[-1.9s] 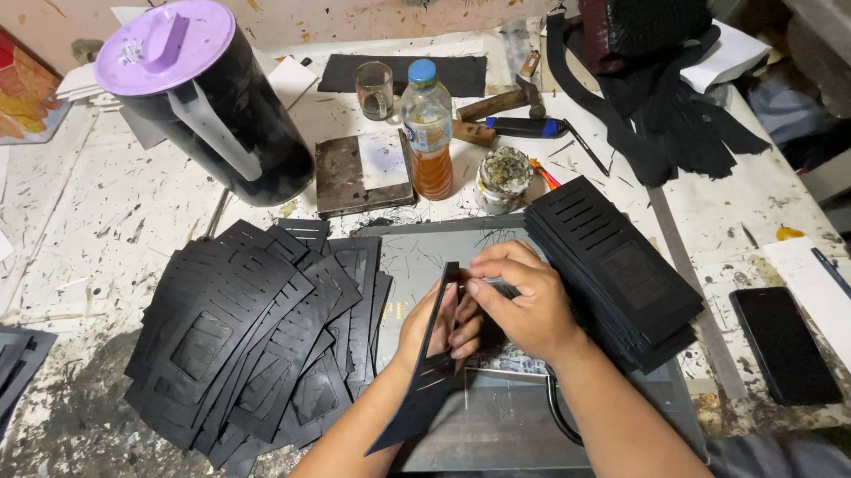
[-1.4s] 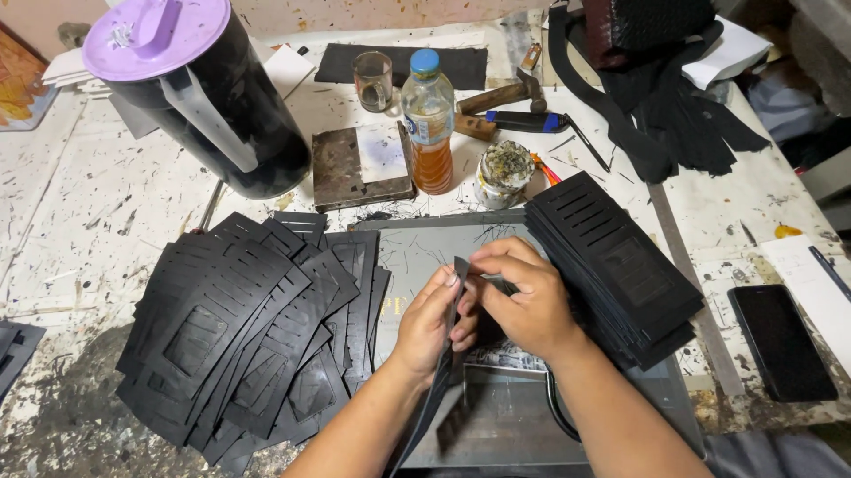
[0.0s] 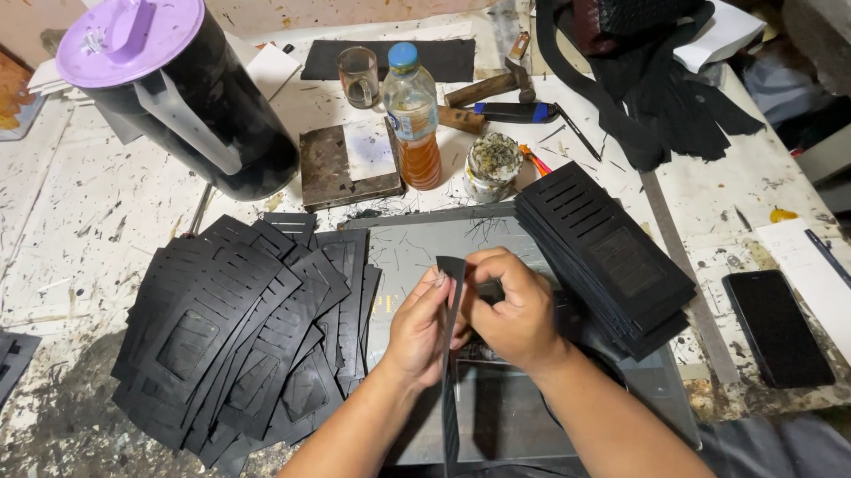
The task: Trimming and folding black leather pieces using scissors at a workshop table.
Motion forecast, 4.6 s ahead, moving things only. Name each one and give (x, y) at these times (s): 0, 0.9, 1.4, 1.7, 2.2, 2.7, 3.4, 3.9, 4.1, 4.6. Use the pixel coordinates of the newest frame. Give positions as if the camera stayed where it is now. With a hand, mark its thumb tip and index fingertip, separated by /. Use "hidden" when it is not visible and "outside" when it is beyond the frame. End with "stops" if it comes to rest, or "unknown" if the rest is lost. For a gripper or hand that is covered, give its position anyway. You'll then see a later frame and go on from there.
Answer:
right hand: (456, 281)/(475, 283) (456, 275)/(477, 283) (455, 277)/(475, 288) (456, 278)/(476, 289) (459, 279)/(478, 292) (480, 281)/(483, 285) (463, 280)/(461, 273) (498, 286)/(498, 287) stops

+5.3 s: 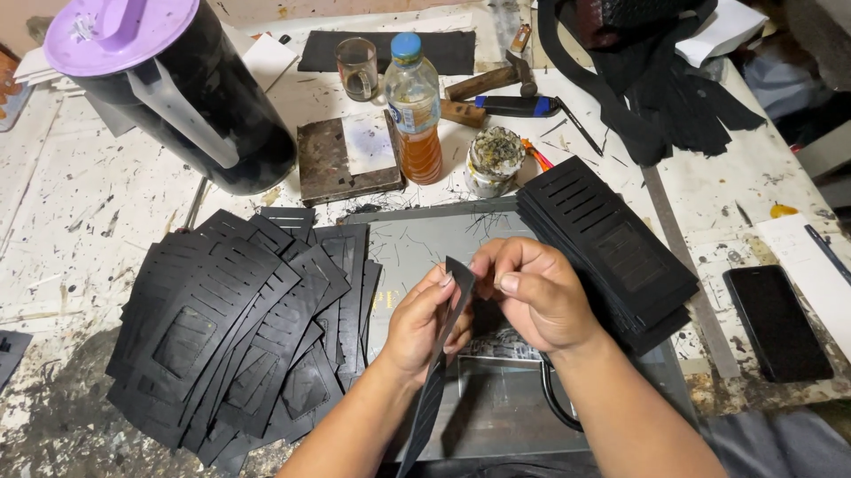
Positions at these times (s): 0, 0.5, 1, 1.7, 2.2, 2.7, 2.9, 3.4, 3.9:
black slotted leather panel with window: (437, 356) (440, 353) (429, 352) (436, 352) (455, 346) (461, 349) stops
right hand: (501, 284)/(502, 286) (474, 282)/(488, 293) (488, 274)/(494, 284) (463, 279)/(482, 277) (454, 276)/(485, 290) stops

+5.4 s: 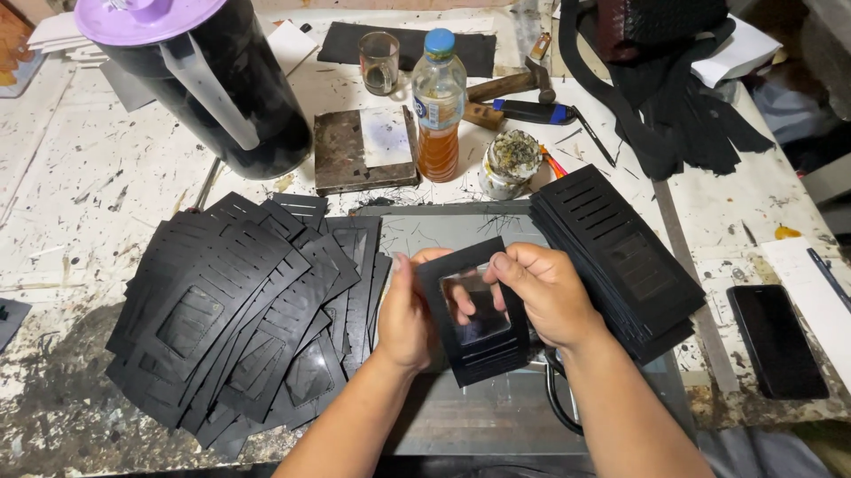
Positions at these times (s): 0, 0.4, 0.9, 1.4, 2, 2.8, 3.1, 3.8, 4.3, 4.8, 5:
black slotted leather panel with window: (473, 313) (479, 313) (484, 290) (464, 291) (461, 317) (457, 340) (451, 339) (456, 346) (456, 342) stops
left hand: (401, 260)/(454, 255) (464, 277)/(471, 264) (411, 246)/(411, 218) (450, 274)/(465, 239) (472, 290)/(480, 272) (476, 299)/(477, 300) (473, 295)/(473, 296) (478, 309)/(477, 307) (477, 303)/(479, 298) (478, 306)/(478, 299) (472, 296)/(473, 291)
right hand: (494, 253)/(490, 281) (493, 251)/(488, 281) (507, 237)/(502, 263) (494, 264)/(518, 222) (481, 260)/(480, 250) (498, 269)/(483, 240) (493, 296)/(481, 251) (491, 276)/(475, 252) (481, 278)/(484, 287) (479, 275)/(484, 283) (486, 265)/(488, 269)

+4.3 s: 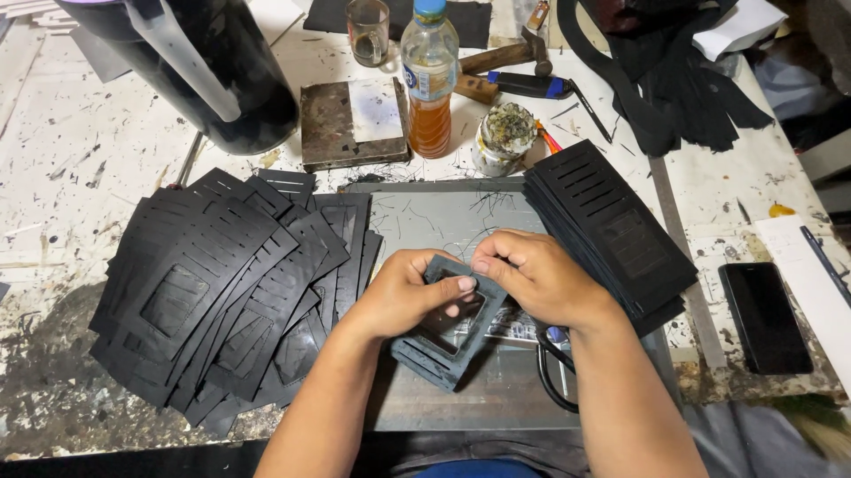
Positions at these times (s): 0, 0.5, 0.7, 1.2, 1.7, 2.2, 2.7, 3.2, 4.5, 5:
black slotted leather panel with window: (449, 325) (451, 324) (447, 318) (443, 315) (431, 328) (419, 345) (422, 354) (420, 356) (428, 351) (444, 362)
black-handled scissors: (545, 343) (545, 343) (545, 343) (548, 334) (594, 373) (529, 393) (527, 389) (536, 384) (531, 340) (529, 344)
left hand: (472, 285)/(473, 281) (472, 289)/(472, 282) (467, 279)/(467, 274) (466, 282)/(455, 292) (461, 310)/(443, 317) (451, 321)/(439, 326) (446, 329)/(440, 333) (447, 335)/(437, 336) (461, 334)/(460, 332) (484, 349)/(480, 343)
right hand: (476, 260)/(479, 270) (474, 256)/(479, 265) (481, 247)/(484, 251) (562, 384)/(581, 348) (570, 421)/(574, 399) (566, 451)/(529, 429) (554, 434)/(526, 420) (544, 435)/(538, 409) (547, 380)/(558, 352) (498, 355)/(486, 302)

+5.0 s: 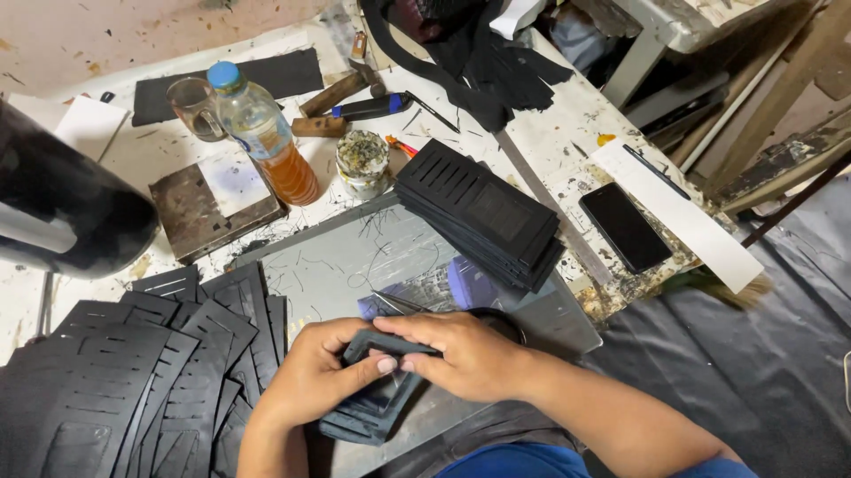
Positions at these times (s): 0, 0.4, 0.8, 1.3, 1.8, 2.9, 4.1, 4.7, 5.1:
black slotted leather panel with window: (376, 388) (435, 205) (467, 198) stops
black-handled scissors: (406, 307) (406, 307) (406, 307) (406, 307) (406, 307) (406, 307) (427, 313) (409, 333) (409, 333)
black slotted leather panel with window: (86, 418) (86, 418) (86, 418) (86, 418) (86, 418) (86, 418) (231, 324) (303, 275) (397, 359)
left hand: (391, 361)/(388, 358) (315, 313)/(294, 268) (361, 309)/(357, 285) (362, 312)/(356, 288) (368, 314)/(363, 292) (235, 326)/(208, 299) (89, 347)/(183, 268) (181, 301)/(229, 245) (212, 334)/(351, 315)
right hand: (406, 360)/(377, 319) (516, 215)/(502, 200) (534, 230)/(522, 220) (549, 236)/(537, 214) (496, 262)/(519, 209) (487, 290)/(505, 212) (459, 317)/(460, 296) (358, 270)/(355, 268) (383, 270)/(375, 248)

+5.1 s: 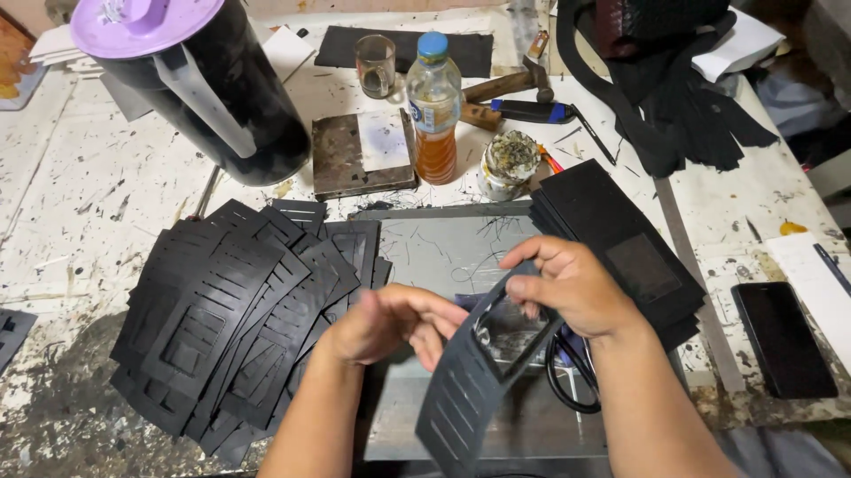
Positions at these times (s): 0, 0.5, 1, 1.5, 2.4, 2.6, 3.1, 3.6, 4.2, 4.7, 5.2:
black slotted leather panel with window: (481, 372) (468, 306) (474, 337) (444, 342) (472, 352) (481, 354) (464, 353) (450, 358) (440, 370) (429, 363) (431, 357)
left hand: (357, 293)/(468, 319) (432, 290)/(469, 274) (457, 286)/(464, 282) (433, 273)/(441, 277) (450, 289)/(463, 286) (459, 289)/(471, 288) (455, 281)/(464, 300) (466, 292)/(485, 297) (465, 297)/(487, 291) (459, 298)/(475, 294) (455, 292)/(464, 298)
right hand: (508, 285)/(505, 260) (497, 274)/(496, 234) (464, 292)/(472, 259) (476, 285)/(481, 253) (489, 277)/(491, 284) (467, 296)/(474, 304) (487, 293)/(495, 304) (494, 303)/(506, 307) (495, 314)/(507, 315) (489, 301)/(496, 305) (490, 300)/(506, 290)

